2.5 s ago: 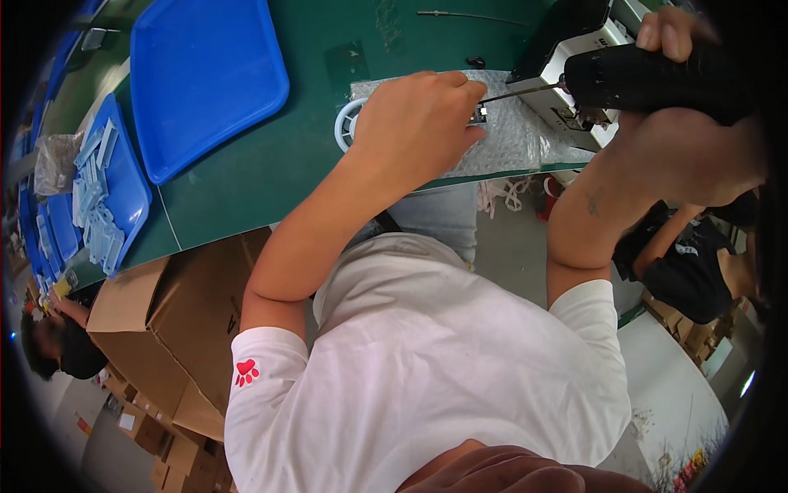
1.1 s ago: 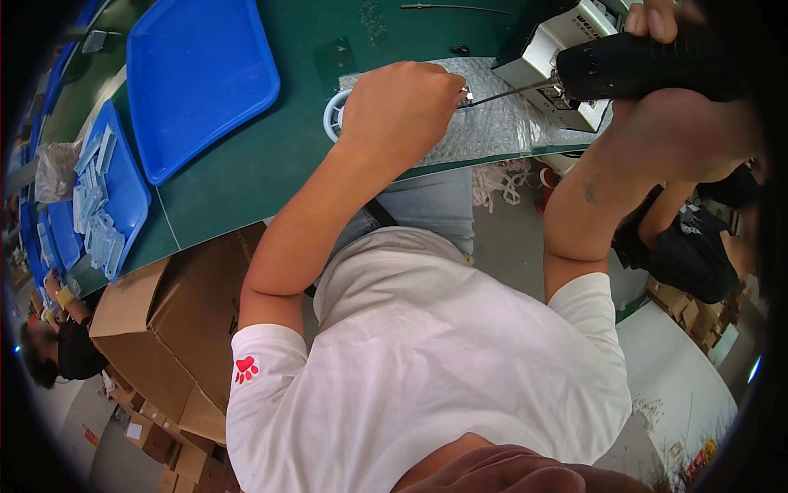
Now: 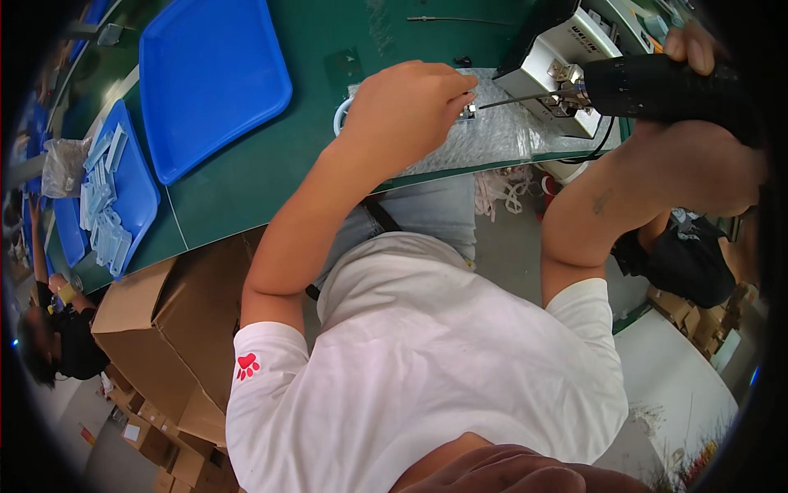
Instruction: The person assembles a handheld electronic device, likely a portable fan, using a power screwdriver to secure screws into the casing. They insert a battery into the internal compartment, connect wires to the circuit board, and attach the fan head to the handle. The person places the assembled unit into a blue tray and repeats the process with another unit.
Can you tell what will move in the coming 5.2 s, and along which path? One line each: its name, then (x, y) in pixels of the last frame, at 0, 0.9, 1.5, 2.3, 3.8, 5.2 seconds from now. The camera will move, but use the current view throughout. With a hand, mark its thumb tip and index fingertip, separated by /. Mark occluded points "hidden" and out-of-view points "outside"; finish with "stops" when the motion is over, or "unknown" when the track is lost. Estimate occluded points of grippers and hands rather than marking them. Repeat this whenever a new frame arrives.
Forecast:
black power screwdriver: (659, 88) (692, 131) (689, 123) (495, 7) (617, 21) (622, 18)
light blue handheld fan casing: (350, 117) (364, 118) (403, 109) (414, 113) (411, 109) (419, 113)
black circuit board: (467, 111) (452, 109) (442, 107) stops
left hand: (467, 100)/(471, 88) (467, 117)/(470, 111) (425, 55)/(413, 27) (412, 127)/(407, 101) (426, 108)/(410, 69) (409, 90)/(407, 84)

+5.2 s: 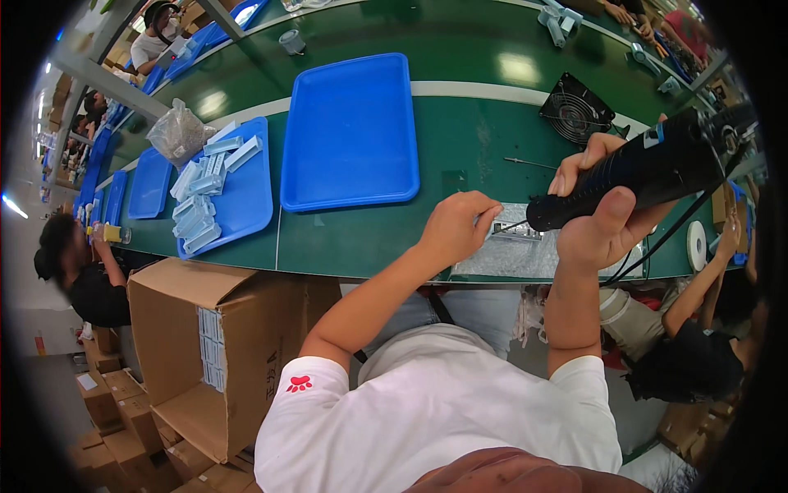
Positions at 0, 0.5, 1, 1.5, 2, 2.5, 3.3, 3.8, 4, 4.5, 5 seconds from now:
black power screwdriver: (628, 173) (632, 175) (660, 169) (680, 164) (696, 160) (698, 170) stops
light blue handheld fan casing: (497, 229) (496, 226) (489, 224) (489, 224) (480, 223) (480, 229) (501, 226) (461, 228) (461, 226) (470, 228) (461, 228)
black circuit board: (516, 230) (516, 230) (516, 230) (516, 230) (507, 226) (507, 221) (498, 227) (493, 231) stops
left hand: (495, 211)/(495, 207) (494, 206)/(501, 197) (513, 179)/(516, 173) (506, 187)/(511, 153) (475, 241)/(478, 203) (476, 250)/(471, 206) (487, 238)/(497, 217) (461, 240)/(466, 216) stops
right hand: (613, 191)/(666, 139) (754, 209)/(689, 132) unknown

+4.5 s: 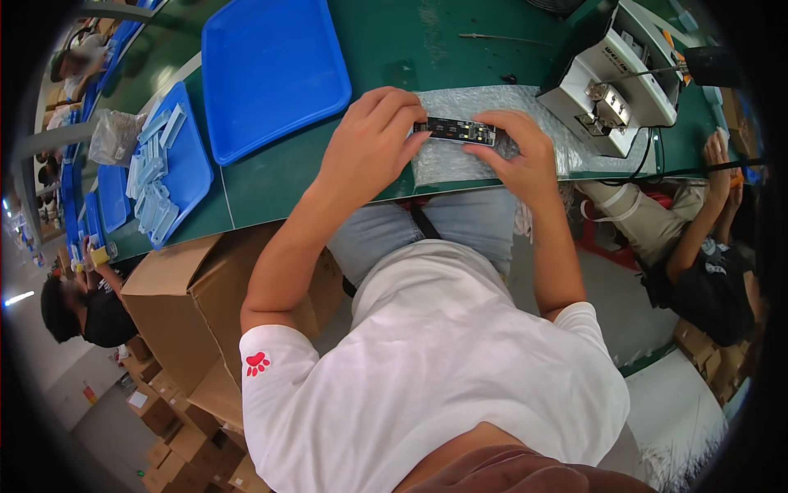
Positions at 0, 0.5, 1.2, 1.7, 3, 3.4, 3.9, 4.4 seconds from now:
light blue handheld fan casing: (428, 127) (416, 130) (424, 123) (420, 116) (388, 149) (388, 150) (385, 151) (381, 152)
black circuit board: (459, 131) (452, 129) (468, 165) (423, 164) stops
orange cylindrical battery: hidden hidden (452, 115) (452, 103) (419, 141) (419, 141) (417, 144) (413, 146)
thin metal rod tool: (502, 38) (502, 38) (502, 38) (502, 38) (487, 122) (477, 134) (487, 143) (498, 151)
left hand: (419, 135)/(420, 118) (420, 140)/(418, 112) (419, 138)/(414, 117) (416, 130)/(406, 119) (378, 161)/(382, 131) (379, 164)/(384, 131) (378, 165)/(380, 131) (371, 167)/(376, 137)
right hand: (469, 149)/(481, 120) (475, 145)/(481, 123) (502, 189)/(492, 175) (494, 141)/(502, 111) (494, 127)/(502, 93) (478, 137)/(476, 119) (487, 147)/(497, 130) (498, 154)/(512, 143)

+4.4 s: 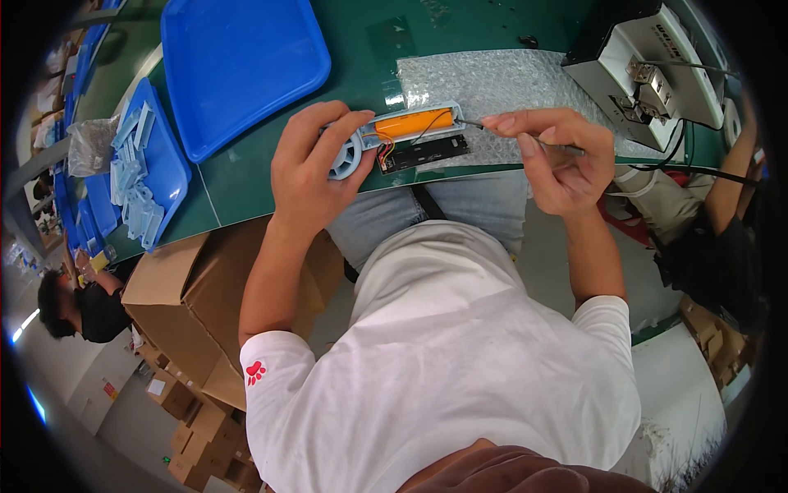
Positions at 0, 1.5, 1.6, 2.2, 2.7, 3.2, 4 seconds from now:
light blue handheld fan casing: (374, 133) (372, 134) (369, 134) (361, 131) (369, 131) (428, 111) (432, 118)
orange cylindrical battery: (414, 123) (409, 126) (408, 125) (395, 121) (406, 119) stops
thin metal rod tool: (521, 136) (526, 138) (527, 139) (521, 125) (528, 121) (515, 109) (505, 47)
left hand: (365, 149)/(367, 117) (360, 150)/(364, 120) (359, 148)/(361, 121) (350, 145)/(352, 113) (375, 168)/(360, 102) (422, 130)/(419, 96) (412, 133)/(413, 105)
right hand: (520, 139)/(541, 130) (534, 144)/(556, 136) (532, 144)/(555, 136) (543, 135)/(561, 126) (542, 127)/(558, 114) (540, 110)/(548, 98) (487, 122)/(493, 109)

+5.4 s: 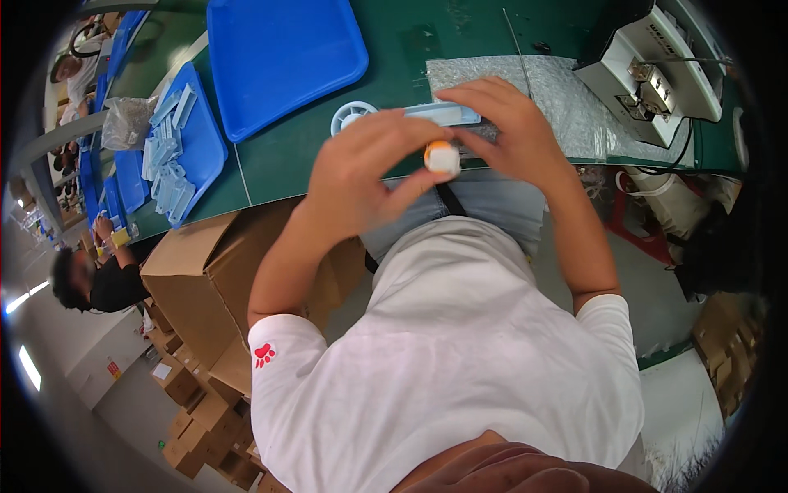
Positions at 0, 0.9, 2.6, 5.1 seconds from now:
light blue handheld fan casing: (412, 116) (464, 77) (508, 67) (513, 63)
black circuit board: (470, 142) (415, 137) hidden hidden
orange cylindrical battery: (440, 157) (385, 114) (377, 100) (377, 100)
left hand: (436, 167)/(437, 131) (381, 96)/(384, 70) (507, 90)/(490, 56) (505, 83)/(489, 53)
right hand: (456, 134)/(443, 96) (503, 85)/(473, 35) unknown

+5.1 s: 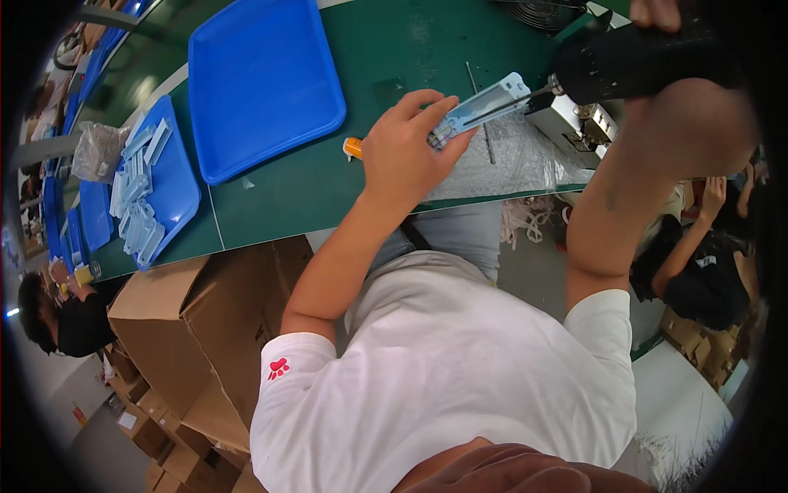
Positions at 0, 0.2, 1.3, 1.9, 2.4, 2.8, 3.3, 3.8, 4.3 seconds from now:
black power screwdriver: (634, 64) (626, 64) (744, 159) hidden (710, 117) (628, 62) (621, 68) (628, 84) (630, 89)
light blue handheld fan casing: (474, 112) (477, 111) (467, 111) (446, 112) (474, 112) (479, 112) stops

